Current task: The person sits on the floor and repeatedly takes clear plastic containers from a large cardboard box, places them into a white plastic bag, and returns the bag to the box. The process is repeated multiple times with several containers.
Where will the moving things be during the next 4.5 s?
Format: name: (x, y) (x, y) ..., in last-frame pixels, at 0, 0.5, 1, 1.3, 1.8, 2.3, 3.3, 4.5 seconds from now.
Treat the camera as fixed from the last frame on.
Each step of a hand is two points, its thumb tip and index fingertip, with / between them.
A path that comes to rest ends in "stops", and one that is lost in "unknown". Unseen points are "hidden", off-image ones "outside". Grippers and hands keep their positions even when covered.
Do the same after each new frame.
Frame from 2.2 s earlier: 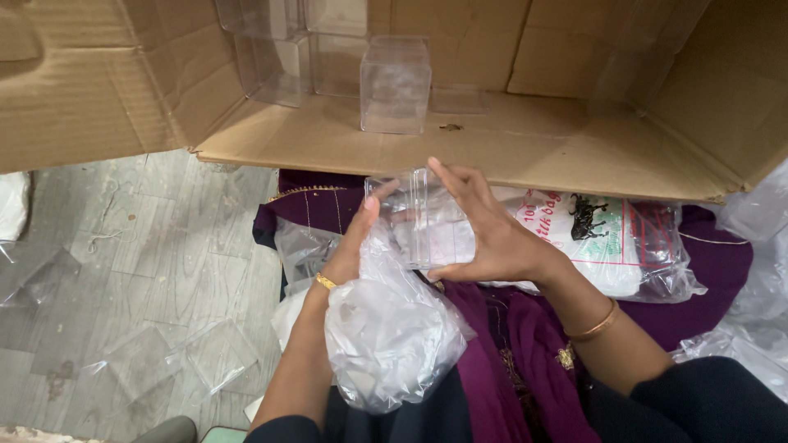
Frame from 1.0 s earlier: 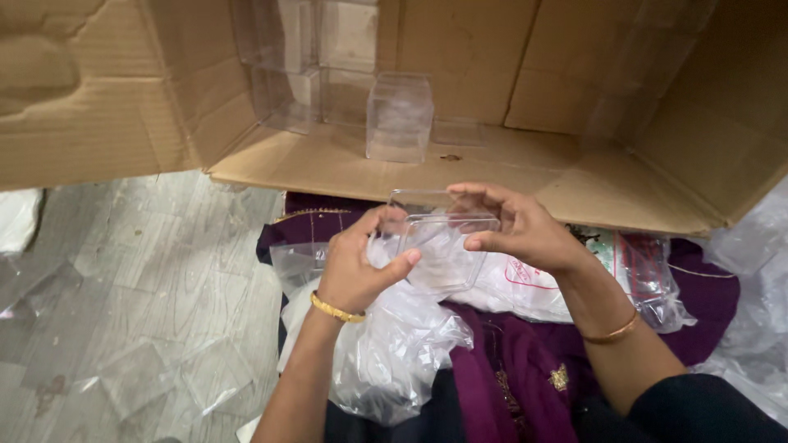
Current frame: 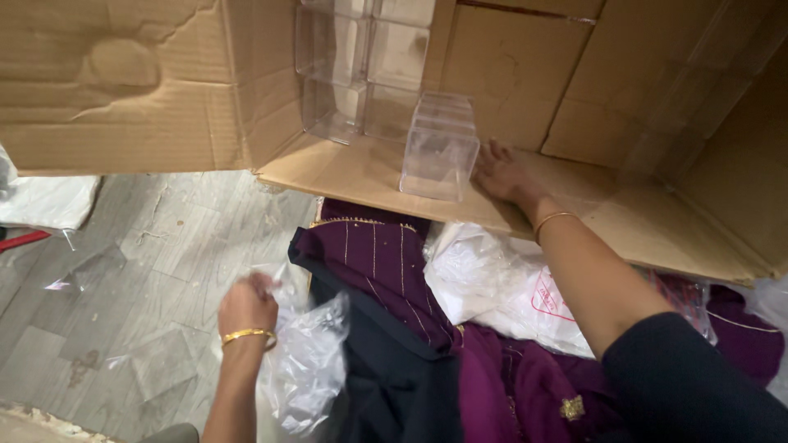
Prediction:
bunch of clear plastic bags: (302, 363) (401, 260) (384, 236) (391, 250) (410, 260) (438, 247) (428, 258) (452, 223)
clear plastic container: (281, 293) (397, 153) (408, 143) (417, 159) (453, 163) (501, 119) (507, 142) (572, 108)
clear plastic lid: (497, 161) (498, 163) (552, 125) (452, 162) (482, 170) (516, 130) (524, 157) (565, 126)
left hand: (266, 293)/(270, 285) (377, 168)/(350, 136) (431, 166)/(432, 152) (436, 188)/(446, 180) (460, 173)/(469, 171) (456, 95)/(476, 117) (463, 128)/(464, 144) (548, 133)/(514, 89)
right hand: (468, 175)/(468, 145) (469, 175)/(472, 154) (597, 120)/(595, 108) (481, 158)/(471, 151) (478, 199)/(506, 128) (508, 156)/(548, 106) (494, 215)/(550, 91) (593, 125)/(605, 78)

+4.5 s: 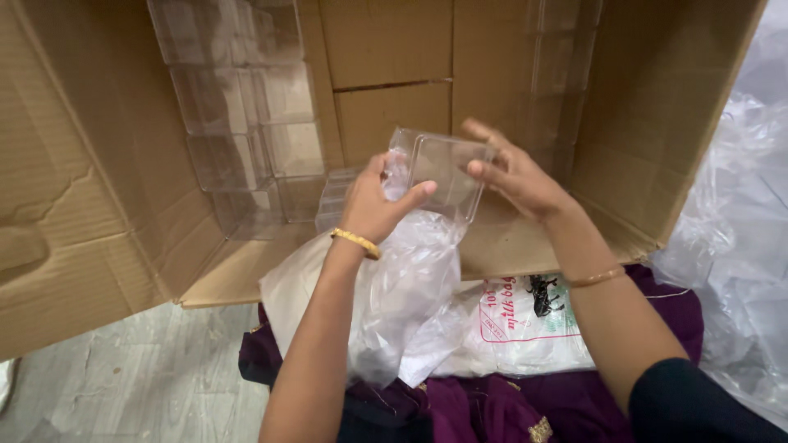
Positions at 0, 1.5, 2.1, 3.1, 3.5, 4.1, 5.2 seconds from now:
bunch of clear plastic bags: (382, 289) (323, 360) (310, 392) (312, 363) (266, 348) (280, 329) (263, 375)
clear plastic container: (431, 175) (331, 270) (331, 270) (331, 270) (331, 270) (371, 328) (347, 441)
clear plastic bag: hidden hidden hidden (368, 328) (383, 284) (382, 323) (356, 389)
left hand: (433, 189)/(398, 157) (264, 252)/(304, 257) (279, 311)/(282, 307) (326, 251)/(301, 266) (312, 219)/(304, 218) (319, 287)/(327, 271) (323, 273)/(326, 284)
right hand: (467, 171)/(467, 128) (333, 311)/(326, 257) (340, 311)/(327, 298) (415, 217)/(417, 212) (408, 190)/(391, 198) (407, 266)/(408, 249) (373, 296)/(338, 309)

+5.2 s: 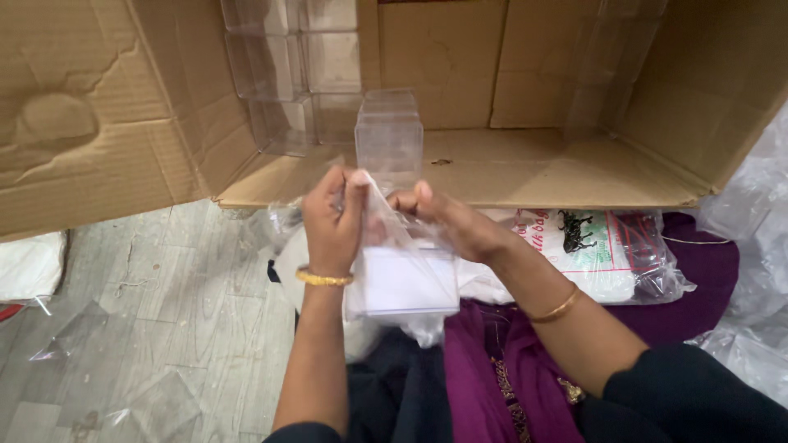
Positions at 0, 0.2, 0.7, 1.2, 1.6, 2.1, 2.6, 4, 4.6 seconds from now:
bunch of clear plastic bags: (302, 265) (284, 244) (329, 276) (366, 253) (372, 257) (367, 261) (342, 241) (303, 242) (356, 242)
clear plastic container: (389, 145) (389, 145) (389, 145) (389, 145) (389, 145) (389, 145) (389, 145) (428, 286) (534, 117)
clear plastic container: (406, 278) (398, 310) (510, 104) (491, 108) stops
clear plastic bag: (404, 258) (398, 278) (522, 86) (491, 94) stops
clear plastic bag: hidden hidden hidden hidden hidden (402, 223) (396, 189) (425, 270) (559, 100)
left hand: (363, 174)/(364, 189) (394, 190)/(384, 189) (328, 185)/(335, 186) (340, 144)/(371, 156) (378, 170)/(372, 174) (375, 181)/(376, 201) (350, 141)/(341, 140) (400, 155)/(400, 168) (346, 138)/(371, 153)
right hand: (413, 199)/(375, 214) (388, 351)/(371, 331) (543, 70)/(551, 77) (433, 153)/(426, 136) (412, 180)/(408, 177) (417, 170)/(412, 178) (440, 123)/(436, 114) (431, 216)/(397, 193) (538, 107)/(559, 87)

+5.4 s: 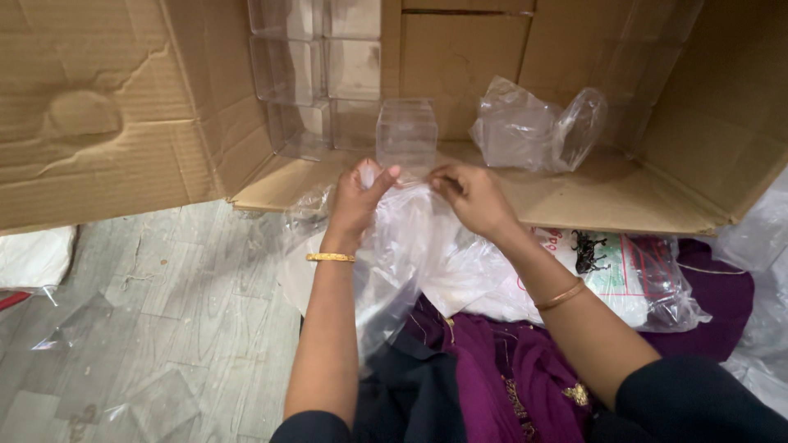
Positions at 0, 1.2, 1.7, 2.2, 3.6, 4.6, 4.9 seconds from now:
bunch of clear plastic bags: (376, 258) (338, 258) (324, 253) (351, 272) (381, 234) (395, 248) (396, 246)
clear plastic container: (406, 135) (406, 135) (406, 135) (419, 239) (535, 137) (510, 147) (510, 147)
clear plastic bag: hidden (406, 221) (415, 205) (416, 234) (547, 119) (532, 118) (532, 118)
left hand: (398, 168)/(385, 183) (371, 164)/(363, 145) (372, 145)/(368, 157) (367, 188)/(378, 189) (365, 130)/(392, 149) (354, 134)/(359, 143) (396, 140)/(379, 148)
right hand: (437, 184)/(433, 180) (453, 158)/(447, 131) (457, 140)/(444, 124) (453, 168)/(447, 175) (472, 157)/(479, 123) (485, 153)/(471, 157) (462, 96)/(473, 85)

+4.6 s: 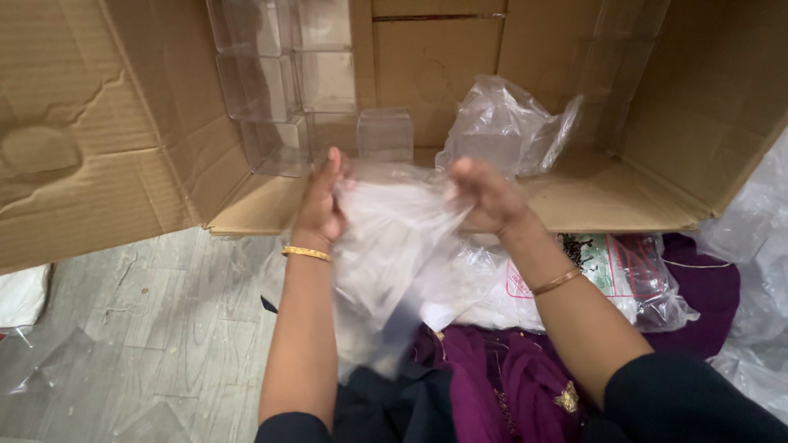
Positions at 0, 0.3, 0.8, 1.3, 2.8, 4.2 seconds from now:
bunch of clear plastic bags: (382, 265) (383, 260) (367, 253) (350, 253) (378, 248) (382, 250)
clear plastic container: (385, 138) (385, 138) (385, 138) (389, 163) (510, 165) (531, 171)
clear plastic bag: hidden (406, 196) (401, 207) (387, 231) (514, 132) (552, 114)
left hand: (331, 151)/(338, 159) (377, 151)/(360, 160) (366, 147)/(363, 149) (357, 144)/(364, 144) (376, 139)/(389, 144) (368, 137)/(372, 149)
right hand: (466, 163)/(452, 168) (439, 106)/(449, 95) (417, 135)/(405, 116) (426, 138)/(423, 143) (518, 141)/(525, 129) (423, 129)/(417, 139)

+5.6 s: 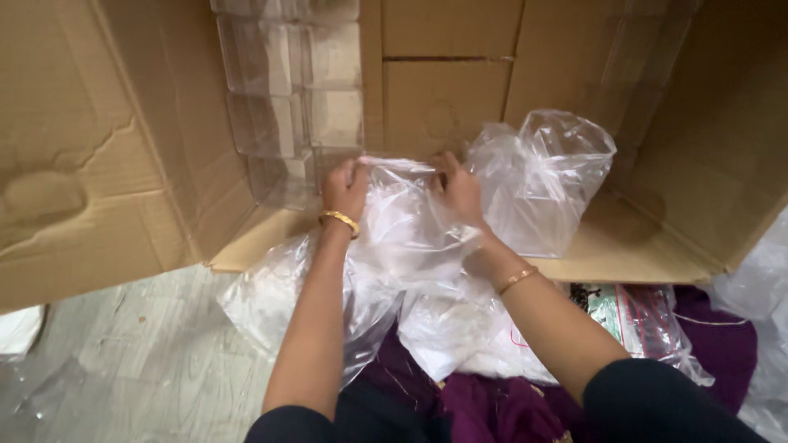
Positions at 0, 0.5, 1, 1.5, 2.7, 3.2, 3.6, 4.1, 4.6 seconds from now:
bunch of clear plastic bags: (302, 302) (280, 307) (306, 303) (314, 268) stops
clear plastic container: (396, 182) (421, 235) (426, 220) (519, 267) (489, 239) (445, 243) (464, 209) (457, 213) (457, 198)
clear plastic bag: (412, 221) (418, 243) (426, 216) (505, 233) (487, 223) (450, 222) (461, 215) (464, 205) (457, 189)
left hand: (364, 160)/(363, 169) (367, 183)/(369, 193) (392, 192)/(390, 187) (434, 196)/(437, 182) (475, 172)/(488, 155) (407, 174)/(413, 168) (405, 185)/(416, 182) (413, 182)/(422, 172) (411, 189)/(432, 154)
right hand: (432, 171)/(429, 156) (415, 186)/(403, 194) (452, 164)/(426, 182) (534, 227)/(520, 216) (499, 178)/(493, 147) (483, 177)/(476, 162) (515, 170)/(544, 143) (489, 192)/(495, 169) (477, 166)/(456, 168)

